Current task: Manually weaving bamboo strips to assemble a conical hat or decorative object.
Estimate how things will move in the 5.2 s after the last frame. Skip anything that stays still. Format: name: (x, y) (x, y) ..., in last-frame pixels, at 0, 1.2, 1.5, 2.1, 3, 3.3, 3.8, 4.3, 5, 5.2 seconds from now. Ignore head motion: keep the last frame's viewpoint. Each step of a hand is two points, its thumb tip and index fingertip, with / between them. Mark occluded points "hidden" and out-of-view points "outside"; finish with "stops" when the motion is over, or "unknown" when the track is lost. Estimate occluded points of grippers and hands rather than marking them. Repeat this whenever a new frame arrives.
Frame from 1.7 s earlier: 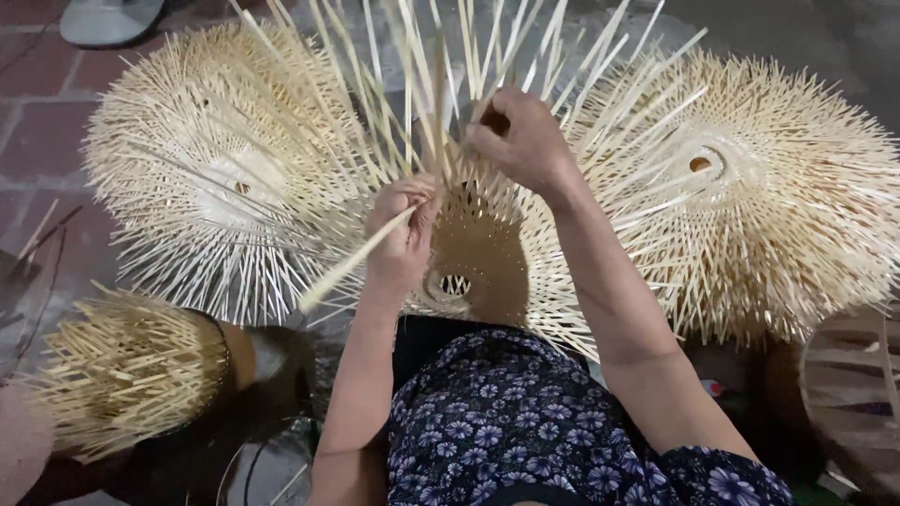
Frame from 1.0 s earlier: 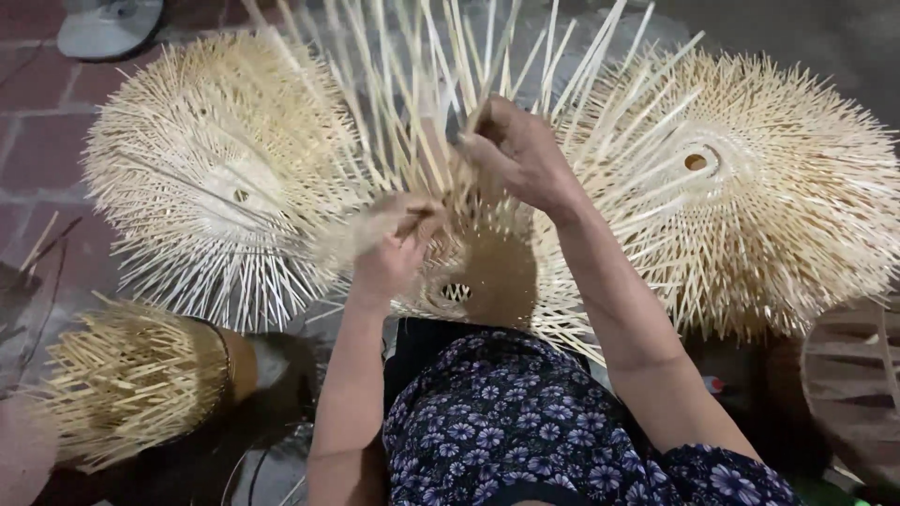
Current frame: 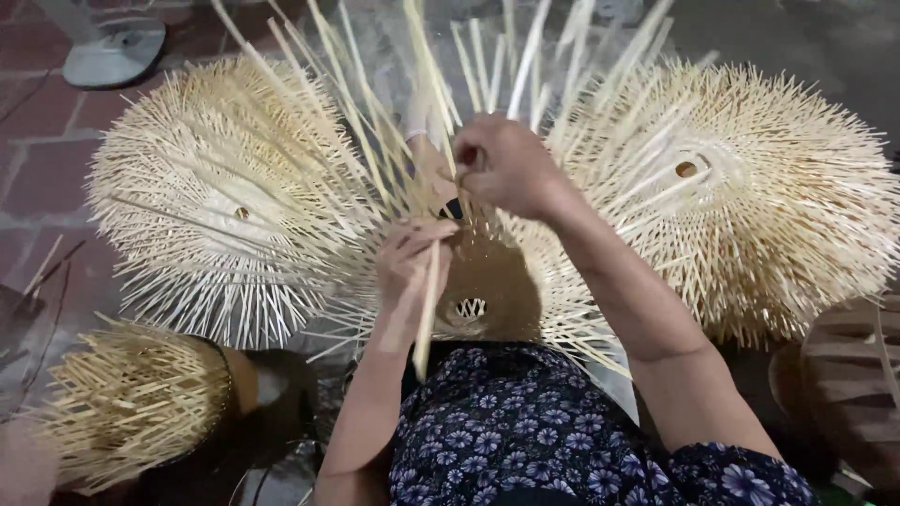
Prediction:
woven bamboo disc with long loose strips: (472, 278) (466, 276) (461, 275) (464, 275) (465, 277) (459, 280) (468, 277) (463, 275) (455, 271) (455, 273)
left hand: (450, 239)/(457, 234) (437, 224)/(434, 220) (432, 223)/(420, 214) (444, 218)/(439, 214) (421, 228)/(426, 207) (417, 212)/(407, 205) (433, 226)/(433, 221) (420, 217)/(410, 209) (406, 205)/(394, 149) (407, 192)/(404, 156)
right hand: (459, 171)/(467, 160) (445, 195)/(441, 187) (440, 177)/(431, 153) (442, 191)/(439, 186) (427, 165)/(421, 154) (432, 189)/(429, 184) (416, 181)/(416, 141) (420, 190)/(420, 176) (428, 204)/(422, 190) (431, 206)/(423, 189)

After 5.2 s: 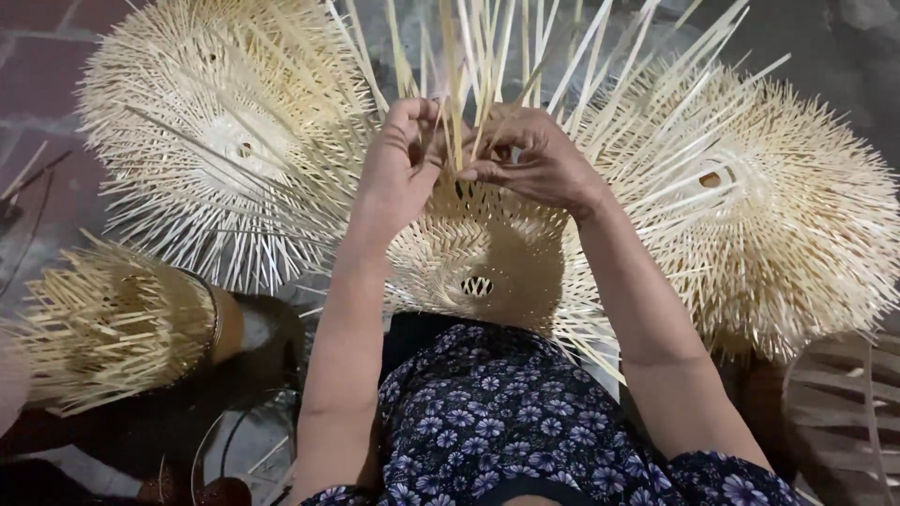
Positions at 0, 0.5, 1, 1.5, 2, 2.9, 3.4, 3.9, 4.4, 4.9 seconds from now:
woven bamboo disc with long loose strips: (475, 253) (478, 254) (477, 255) (484, 255) (481, 257) (487, 261) (479, 264) (485, 265) (489, 268) (491, 269)
left hand: (436, 162)/(439, 123) (457, 175)/(442, 158) (440, 178)/(435, 137) (460, 163)/(458, 165) (462, 172)/(464, 151) (468, 189)/(456, 165) (471, 200)/(461, 172) (482, 205)/(471, 180) (485, 212)/(478, 184) (485, 206)/(494, 185)
right hand: (464, 180)/(458, 160) (467, 172)/(464, 162) (464, 175)/(468, 169) (470, 167)/(470, 162) (474, 151)/(471, 140) (504, 241)/(512, 177) (497, 266)/(516, 187) (516, 251)/(527, 176) (531, 254)/(524, 180) (520, 267)/(517, 191)

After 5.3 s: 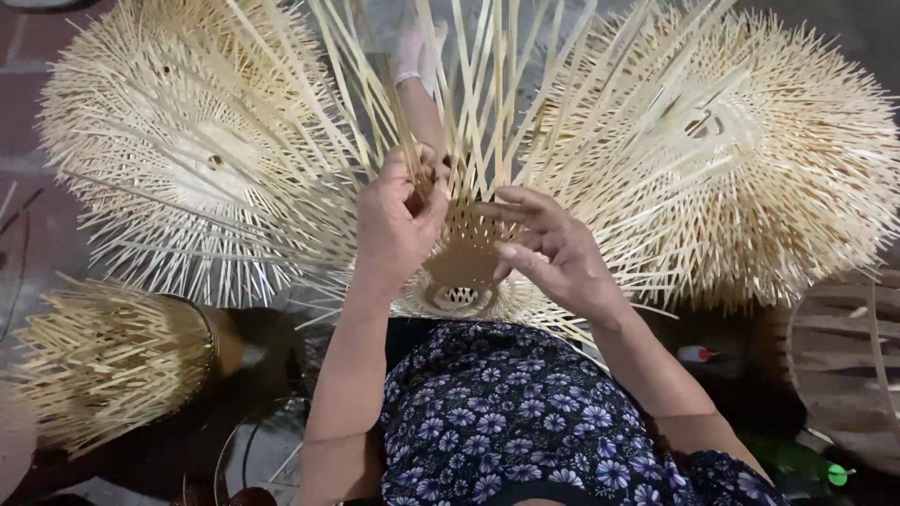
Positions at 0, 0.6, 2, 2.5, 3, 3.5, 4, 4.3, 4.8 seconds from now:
left hand: (444, 184)/(437, 162) (433, 167)/(424, 170) (465, 209)/(458, 190) (449, 194)/(447, 182) (452, 192)/(450, 166) (456, 194)/(460, 171) (458, 184)/(454, 166) (459, 185)/(447, 165) (456, 184)/(433, 155)
right hand: (502, 246)/(500, 188) (481, 273)/(484, 189) (507, 200)/(497, 180) (487, 192)/(487, 184) (479, 156)/(484, 143) (486, 147)/(489, 153) (495, 137)/(502, 137) (466, 163)/(484, 158) (475, 167)/(487, 159)

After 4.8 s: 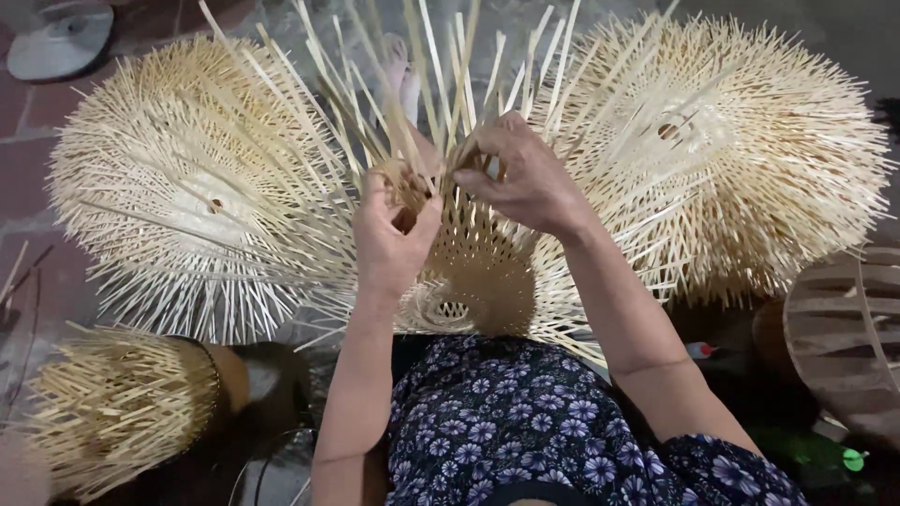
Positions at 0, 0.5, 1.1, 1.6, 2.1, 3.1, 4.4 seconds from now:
woven bamboo disc with long loose strips: (456, 277) (450, 272) (457, 271) (459, 273) (459, 274) (471, 268) (678, 79)
left hand: (439, 200)/(415, 174) (398, 206)/(357, 173) (435, 234)/(426, 233) (436, 239)/(427, 242) (439, 233)/(426, 235) (461, 249)/(448, 223) (445, 249)/(444, 240)
right hand: (456, 182)/(467, 173) (469, 181)/(473, 175) (470, 172)/(476, 172) (463, 180)/(472, 175) (465, 177)/(478, 177) (471, 183)/(478, 185) (740, 148)/(783, 146)

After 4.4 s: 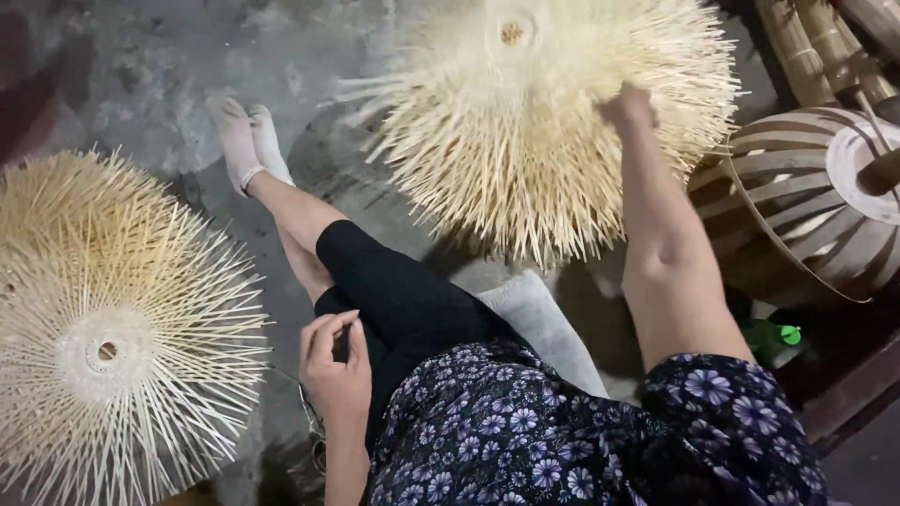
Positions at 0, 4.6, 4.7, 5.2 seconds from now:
woven bamboo disc with long loose strips: (517, 59) (379, 202) stops
woven bamboo disc with long loose strips: (107, 357) (107, 357) (107, 357) (120, 386)
right hand: (594, 101)/(628, 86) (381, 293)/(372, 280) (401, 299)/(389, 281) (375, 304)/(367, 298)

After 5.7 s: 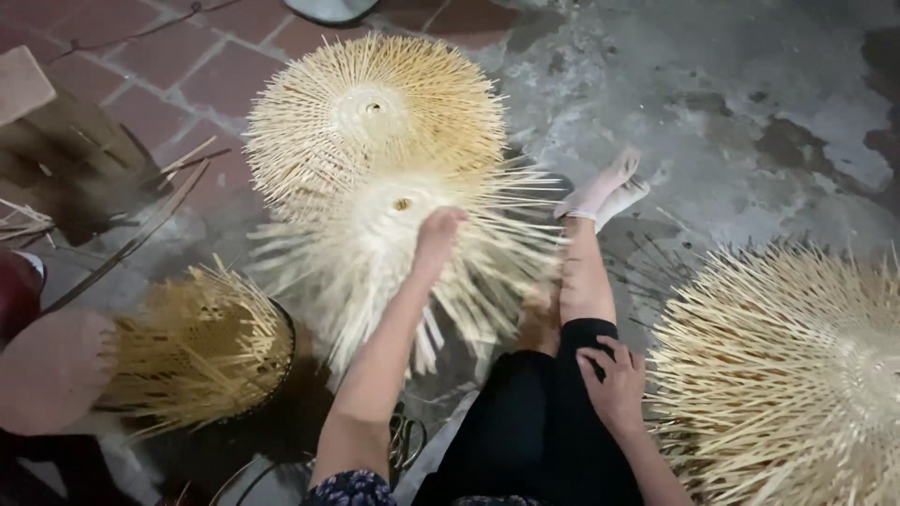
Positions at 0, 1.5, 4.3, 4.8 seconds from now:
woven bamboo disc with long loose strips: (404, 225) (655, 436) hidden (754, 478)
left hand: (456, 223)/(464, 226) (627, 328)/(604, 265) unknown
right hand: (583, 359)/(584, 350) (887, 304)/(853, 291) outside (713, 446)/(740, 368)

